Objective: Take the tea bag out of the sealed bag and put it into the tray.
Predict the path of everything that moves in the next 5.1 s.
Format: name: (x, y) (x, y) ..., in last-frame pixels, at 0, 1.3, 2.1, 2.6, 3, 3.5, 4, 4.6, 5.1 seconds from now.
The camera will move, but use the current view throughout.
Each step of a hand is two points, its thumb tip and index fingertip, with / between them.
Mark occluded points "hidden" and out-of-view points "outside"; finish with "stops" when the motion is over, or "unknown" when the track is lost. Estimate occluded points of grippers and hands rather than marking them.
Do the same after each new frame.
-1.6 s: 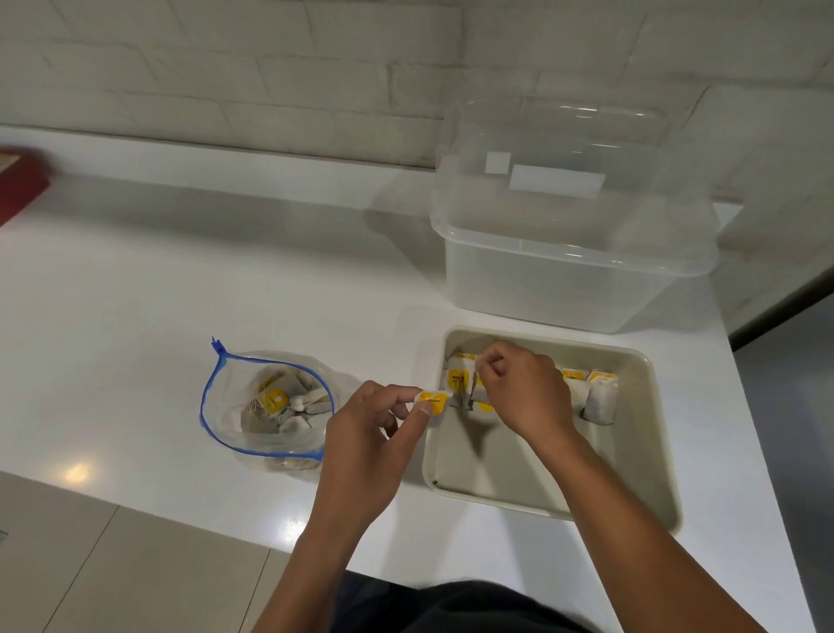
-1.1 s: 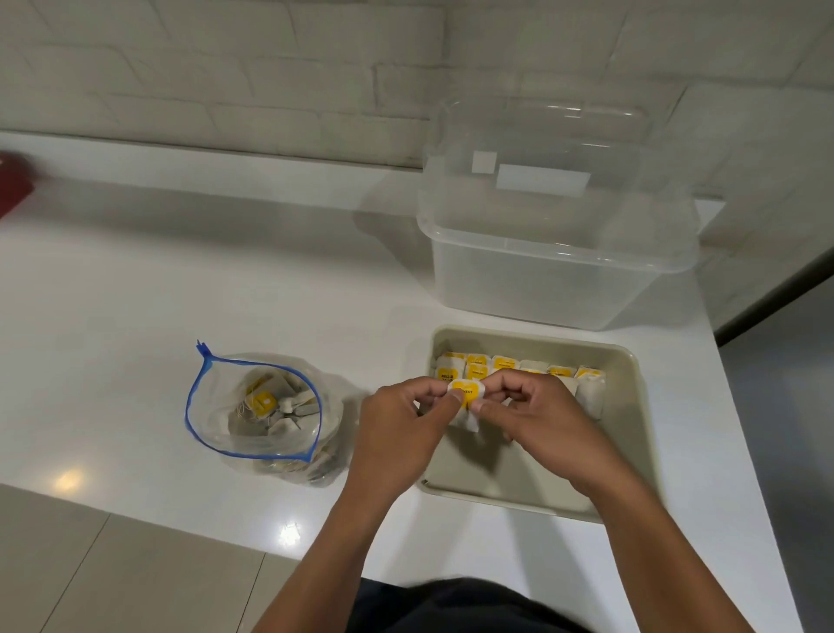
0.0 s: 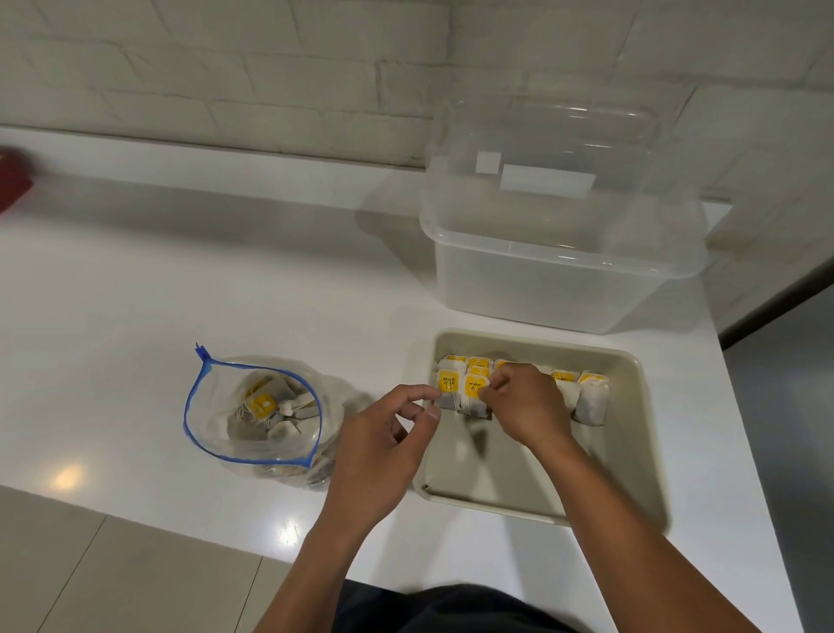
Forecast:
left hand: (433, 405)/(443, 395) (426, 409)/(441, 399) (423, 411)/(437, 402) (424, 411)/(438, 402) (424, 410)/(439, 403) (424, 411)/(439, 402) (423, 412)/(437, 403) stops
right hand: (486, 389)/(490, 398) (484, 408)/(474, 393) (478, 417)/(469, 400) (486, 411)/(481, 393) (479, 412)/(473, 401) (478, 412)/(469, 393) (465, 415)/(466, 406) (467, 416)/(468, 397) (463, 411)/(471, 392)

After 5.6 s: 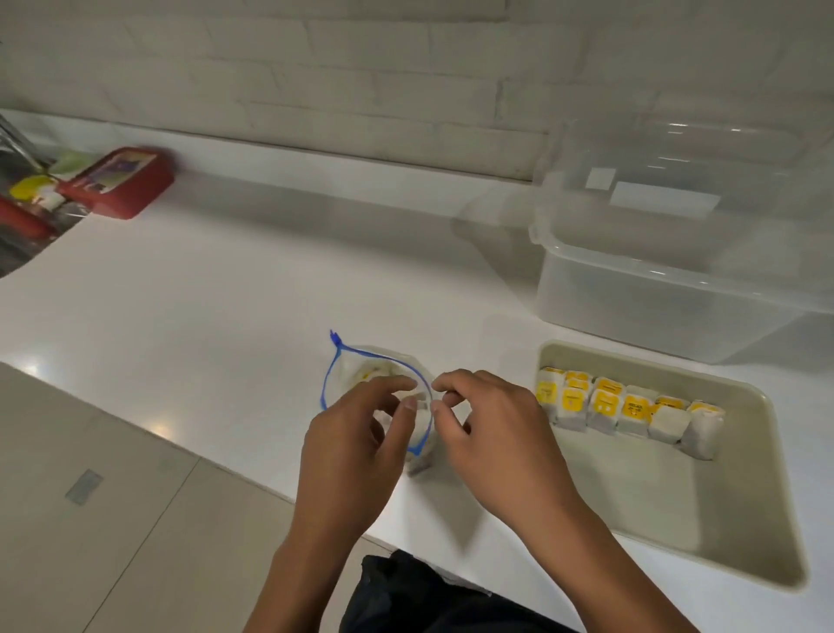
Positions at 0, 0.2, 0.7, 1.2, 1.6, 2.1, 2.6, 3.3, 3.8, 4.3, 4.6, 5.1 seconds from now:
clear zip bag with blue seal: (379, 395) (379, 395) (368, 401) (371, 403) (370, 412) (372, 423) (380, 424) (363, 422) (379, 417) stops
tea bag with yellow tag: hidden hidden hidden hidden (376, 405) (373, 403) (353, 410) (328, 408) (324, 387) (391, 377) (482, 382) (576, 395)
tea bag with yellow tag: hidden hidden hidden hidden hidden hidden hidden (377, 408) (377, 393) (437, 379) (520, 380) (608, 403)
left hand: (412, 402)/(418, 388) (363, 399)/(374, 384) (341, 397)/(353, 385) (334, 403)/(345, 390) (344, 396)/(351, 370) (364, 399)/(362, 404) (340, 408)/(337, 417) (318, 406)/(312, 418) (320, 386)/(313, 396) (388, 373)/(381, 389) (484, 377)/(483, 389) (566, 395)/(584, 411)
right hand: (437, 396)/(429, 382) (391, 392)/(371, 386) (385, 403)/(377, 407) (390, 403)/(378, 402) (396, 401)/(396, 404) (393, 409)/(388, 402) (418, 431)/(409, 426) (380, 402)/(380, 411) (396, 388)/(380, 385) (421, 387)/(430, 368) (513, 381)/(518, 378) (609, 402)/(602, 402)

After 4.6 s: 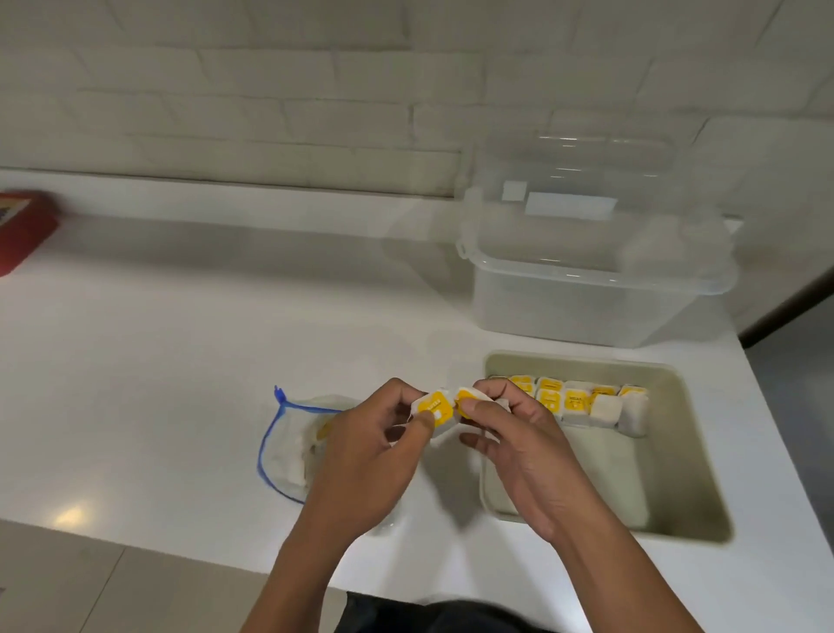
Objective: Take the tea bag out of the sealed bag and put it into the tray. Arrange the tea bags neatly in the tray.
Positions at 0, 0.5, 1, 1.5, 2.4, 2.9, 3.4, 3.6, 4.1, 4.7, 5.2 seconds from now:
tea bag with yellow tag: (434, 411) (525, 406) (531, 412) (529, 417) (524, 420) (522, 424) (525, 424) (522, 425) (523, 428) (534, 421) (595, 418)
tea bag with yellow tag: (470, 402) (553, 408) (574, 407) (578, 434) (552, 421) (550, 418) (552, 417) (551, 417) (553, 415) stops
left hand: (436, 405)/(436, 418) (515, 407)/(534, 421) (527, 406)/(531, 421) (519, 412)/(521, 413) (515, 420)/(518, 423) (514, 425)/(517, 425) (517, 425)/(519, 425) (513, 425)/(517, 427) (513, 428)/(517, 428) (527, 420)/(525, 423) (587, 414)/(586, 411)
right hand: (464, 405)/(468, 400) (555, 407)/(548, 408) (578, 412)/(579, 404) (583, 431)/(588, 435) (563, 417)/(567, 424) (562, 407)/(571, 412) (554, 444)/(540, 428) (551, 445)/(537, 429) (552, 427)/(543, 404) (561, 418)/(546, 404) (601, 421)/(603, 431)

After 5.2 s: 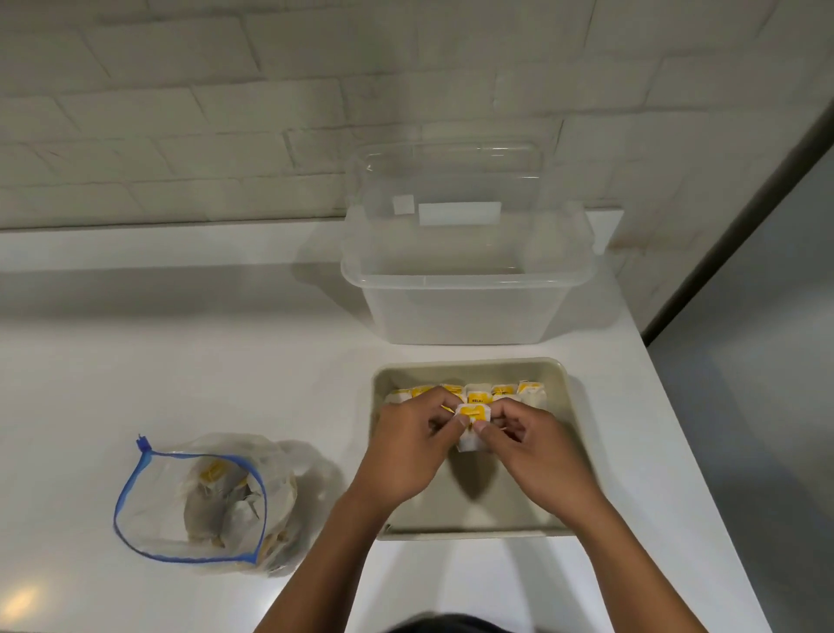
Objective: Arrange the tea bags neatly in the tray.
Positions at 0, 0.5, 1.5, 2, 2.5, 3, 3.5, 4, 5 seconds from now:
left hand: (464, 418)/(463, 416) (430, 416)/(436, 411) (418, 424)/(427, 422) (420, 426)/(426, 426) (417, 432)/(425, 432) (418, 435)/(425, 435) (417, 436)/(424, 435) (420, 434)/(427, 434) (163, 522)/(188, 495)
right hand: (477, 423)/(479, 433) (492, 433)/(507, 452) (490, 436)/(507, 464) (470, 432)/(472, 426) (467, 444)/(462, 434) (469, 454)/(465, 432) (477, 441)/(473, 424) (469, 438)/(471, 418) (206, 509)/(192, 528)

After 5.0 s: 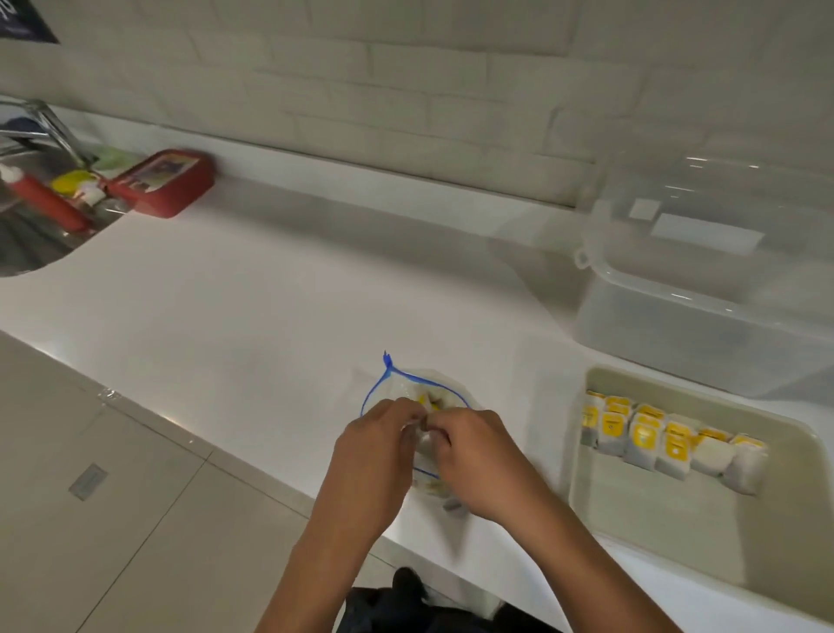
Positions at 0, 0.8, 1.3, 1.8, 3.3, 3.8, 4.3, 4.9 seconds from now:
clear zip bag with blue seal: (420, 424) (423, 439) (418, 444) (435, 445) stops
white tea bag: hidden hidden (410, 437) (406, 430) (420, 449) (409, 424) (408, 420) (439, 421)
white tea bag: hidden hidden hidden hidden (455, 435) (448, 435) (443, 440) (477, 444)
left hand: (406, 430)/(430, 416) (395, 443)/(415, 435) (414, 439)/(417, 436) (388, 422)/(401, 399) (434, 409)/(454, 417) (430, 419)/(435, 425) (428, 415)/(437, 421) (463, 422)/(463, 421)
right hand: (442, 434)/(423, 444) (431, 446)/(424, 449) (435, 425)/(424, 429) (435, 462)/(430, 440) (470, 430)/(471, 430) (475, 429)/(460, 419) (448, 440)/(455, 440) (499, 428)/(493, 423)

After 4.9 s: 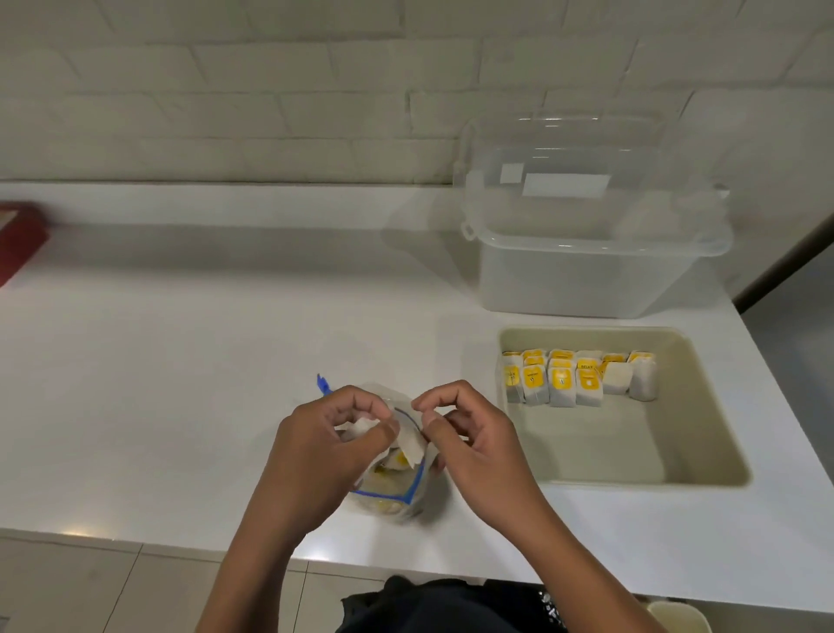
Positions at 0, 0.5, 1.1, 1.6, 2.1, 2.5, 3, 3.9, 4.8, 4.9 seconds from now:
white tea bag: (365, 429) (485, 412) (579, 391) (575, 399) (570, 407) (567, 413) (562, 410) (540, 392) (559, 395) (561, 392)
white tea bag: (409, 440) (535, 433) (633, 377) (626, 392) (631, 403) (618, 384) stops
left hand: (390, 423)/(389, 421) (527, 403)/(523, 375) (604, 389)/(605, 356) (618, 394)/(618, 398) (604, 384)/(614, 382) (558, 389)/(590, 383) (550, 391)/(578, 378) (523, 368)/(549, 356) (548, 382)/(563, 350) (550, 382)/(564, 349)
right hand: (427, 416)/(419, 414) (528, 400)/(523, 400) (622, 377)/(626, 373) (636, 385)/(633, 386) (647, 392)/(625, 397) (642, 375)/(621, 372) (646, 369)/(633, 369) (622, 408)/(609, 388) stops

